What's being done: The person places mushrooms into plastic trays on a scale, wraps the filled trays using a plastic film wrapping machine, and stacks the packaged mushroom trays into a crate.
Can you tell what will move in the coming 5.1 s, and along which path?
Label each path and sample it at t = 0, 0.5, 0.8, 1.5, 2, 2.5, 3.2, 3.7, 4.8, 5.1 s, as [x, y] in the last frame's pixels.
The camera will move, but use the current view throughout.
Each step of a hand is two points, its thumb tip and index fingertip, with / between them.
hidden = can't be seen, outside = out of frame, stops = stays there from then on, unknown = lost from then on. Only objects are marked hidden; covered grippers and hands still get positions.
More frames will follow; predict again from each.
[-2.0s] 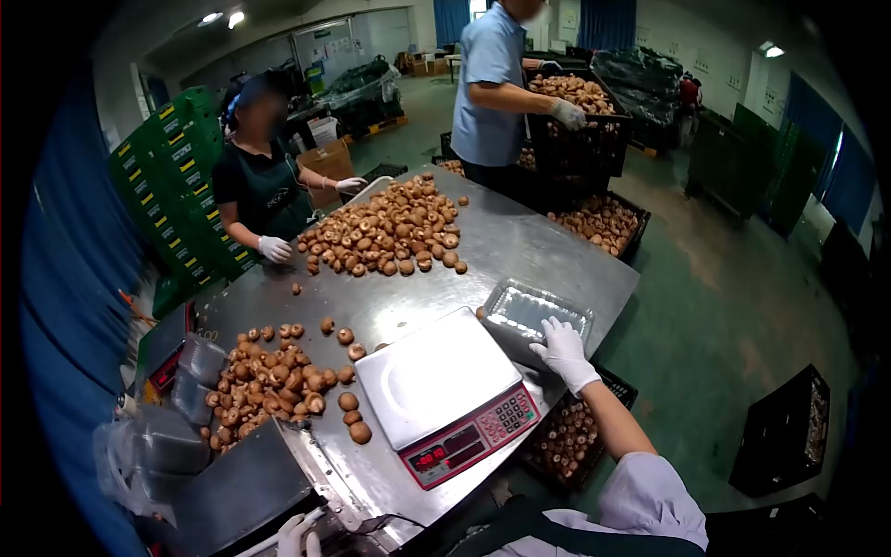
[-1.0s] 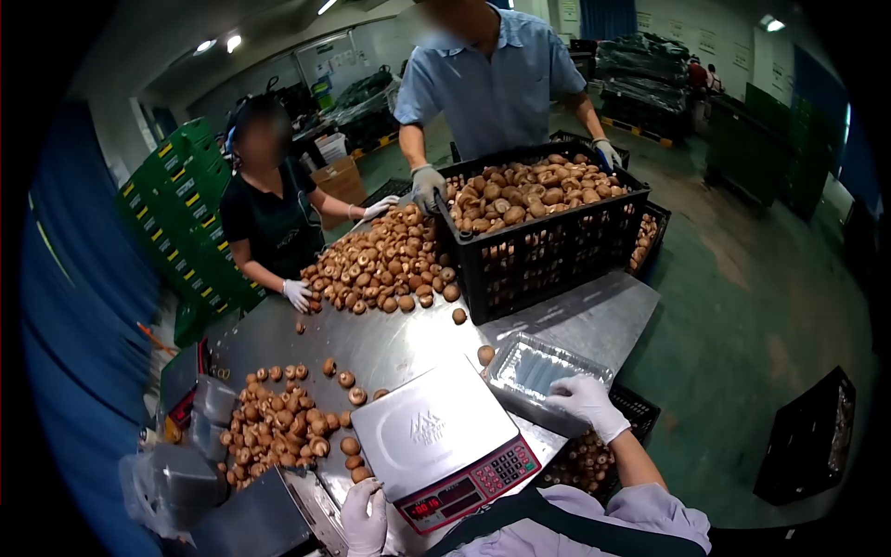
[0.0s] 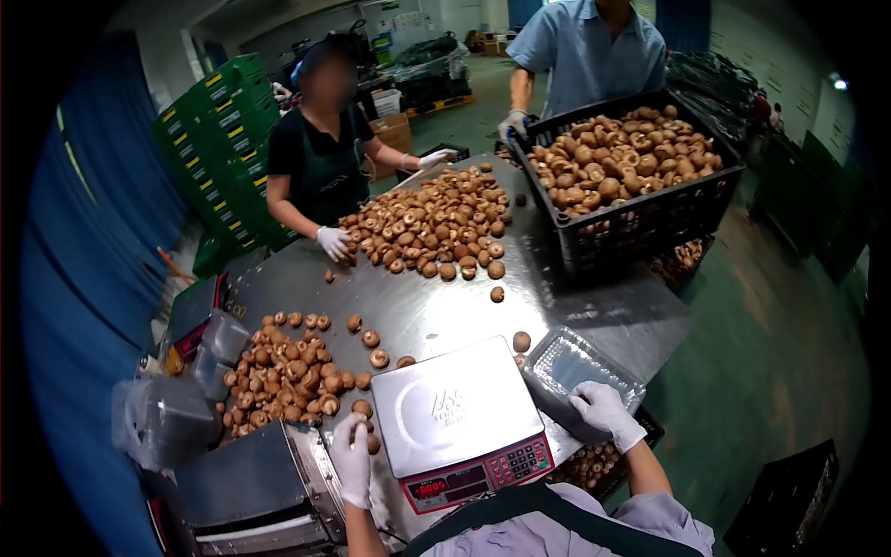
left hand: [361, 429]/[359, 420] [317, 336]/[298, 332] [319, 319]/[308, 313] [338, 329]/[331, 320] [340, 328]/[329, 319] [346, 331]/[335, 319] [336, 345]/[326, 336] [342, 361]/[323, 351] [521, 399]/[520, 367] [505, 367]/[499, 342]
right hand: [572, 399]/[573, 399] [573, 402]/[578, 399] [572, 396]/[580, 395] [606, 318]/[607, 320] [625, 305]/[624, 316] [603, 306]/[606, 313] [617, 313]/[615, 319] [645, 299]/[638, 312] [634, 307]/[622, 308] [625, 304]/[612, 305]

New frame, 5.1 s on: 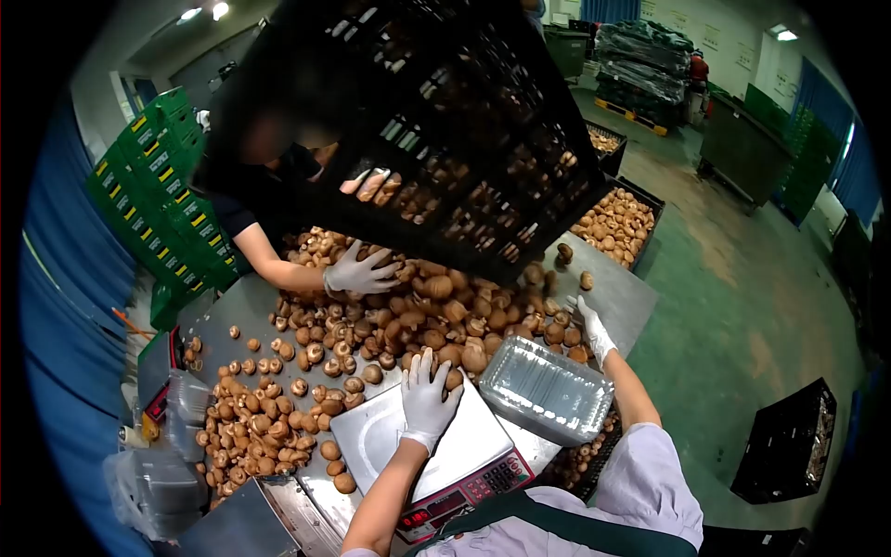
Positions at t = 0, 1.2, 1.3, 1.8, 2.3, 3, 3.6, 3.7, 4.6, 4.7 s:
left hand: [460, 389]/[449, 365] [428, 378]/[385, 342] [429, 377]/[383, 343] [430, 376]/[384, 342] [432, 377]/[386, 343] [429, 375]/[379, 343] [423, 370]/[368, 344] stops

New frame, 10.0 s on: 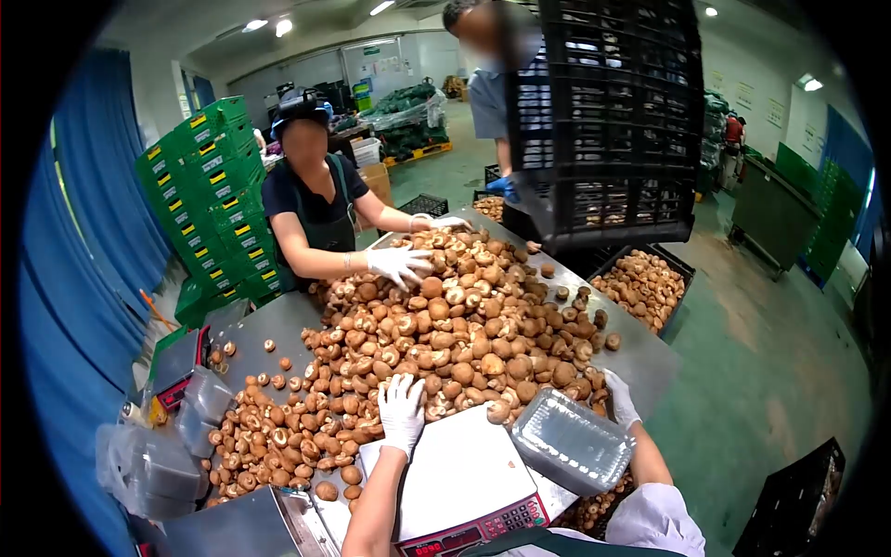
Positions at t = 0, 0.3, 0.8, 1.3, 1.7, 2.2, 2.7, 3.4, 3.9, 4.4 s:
red digital scale with steel platform: [452, 486] [452, 486] [452, 486] [451, 488] [448, 495] [448, 509] stops
single clear plastic tray: hidden hidden hidden hidden hidden hidden [568, 431] [543, 426] [439, 508] [435, 509]
left hand: [419, 405]/[421, 380] [400, 394]/[374, 368] [377, 406]/[350, 389] [426, 434]/[414, 426] [425, 447]/[403, 440] [408, 456]/[395, 447] [348, 506]/[339, 498] [354, 512]/[345, 504] [343, 518]/[348, 518] [302, 494]/[315, 483]
right hand: [606, 376]/[598, 370] [593, 382]/[596, 367] [578, 368]/[579, 353] [500, 458]/[500, 437] [504, 486]/[512, 457] [511, 506]/[513, 482] [575, 470]/[582, 454] [572, 462]/[570, 461] [474, 528]/[472, 515] [407, 484]/[404, 476]

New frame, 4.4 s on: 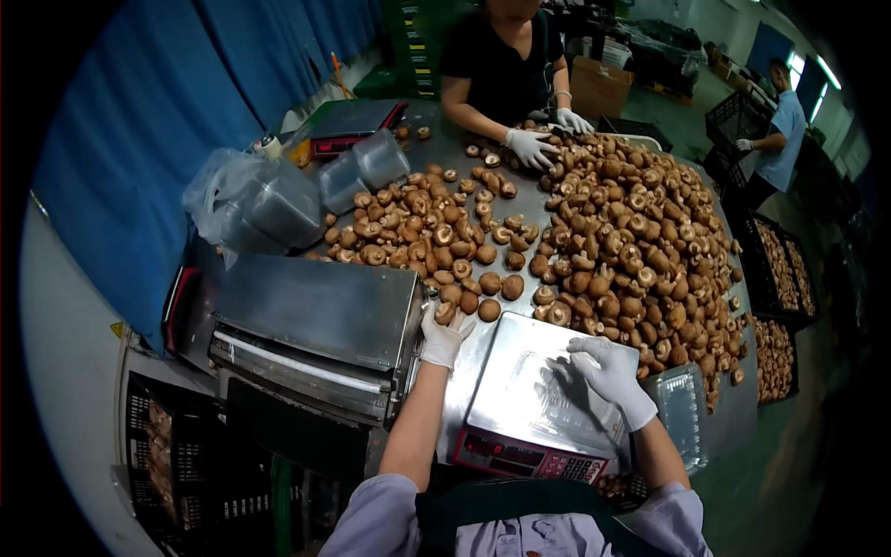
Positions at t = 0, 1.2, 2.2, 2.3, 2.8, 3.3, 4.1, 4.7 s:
handful of brown mushrooms: [476, 292] [466, 282] [478, 287] [483, 285] [572, 333] [580, 389] [585, 404] [585, 406]
left hand: [430, 300]/[444, 297] [424, 301]/[444, 298] [453, 257]/[473, 266] [453, 248]/[480, 257] [566, 323]/[574, 305] [571, 404]/[569, 371] [553, 437]/[567, 384] [566, 410]/[574, 372]
right hand: [574, 359]/[572, 349] [449, 245]/[450, 239] [460, 272]/[459, 246] [464, 263]/[468, 234] [562, 339]/[594, 304] [579, 419]/[604, 391] [580, 448]/[613, 420] [593, 454]/[631, 426]

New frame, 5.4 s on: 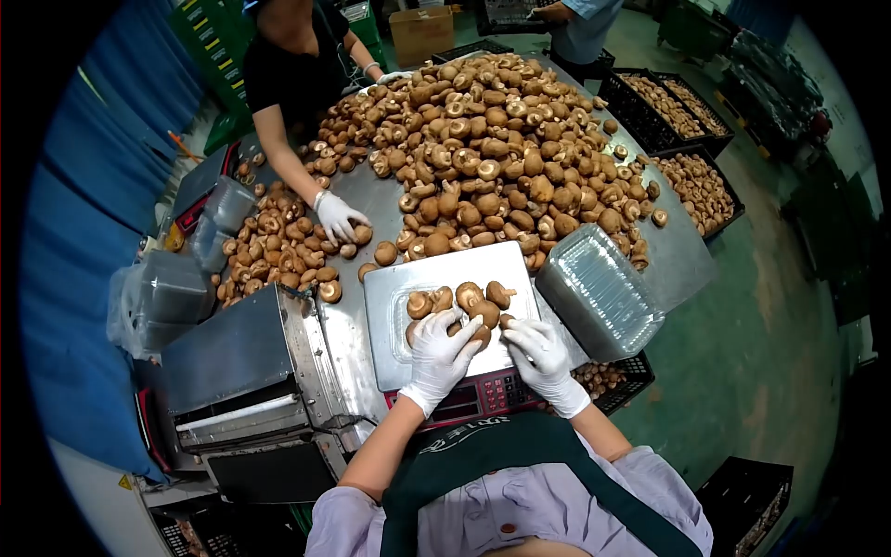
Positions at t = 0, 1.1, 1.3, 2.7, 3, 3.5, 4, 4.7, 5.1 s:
single clear plastic tray: [461, 319] [461, 319] [461, 319] [461, 319] [461, 319] [461, 319] [456, 318] [239, 353] [214, 369]
handful of brown mushrooms: [464, 312] [467, 318] [460, 318] [465, 318] [465, 318] [465, 318] [460, 316] [243, 350] [218, 366]
single brown mushroom: hidden [329, 264] [329, 264] [349, 265] [376, 282] [406, 314] [400, 314] [208, 354] [191, 369]
left hand: [478, 345]/[477, 319] [445, 345]/[429, 305] [458, 350]/[446, 315] [355, 271]/[348, 247] [377, 292]/[376, 261] [355, 321]/[356, 305] [387, 328]/[384, 316] [203, 366]/[206, 357] [187, 383]/[188, 370]
right hand: [514, 343]/[509, 332] [524, 342]/[522, 314] [501, 349]/[493, 319] [566, 355]/[565, 337] [567, 344]/[565, 326] [563, 327]/[562, 311] [527, 304]/[531, 307] [282, 328]/[295, 335] [253, 355]/[266, 354]

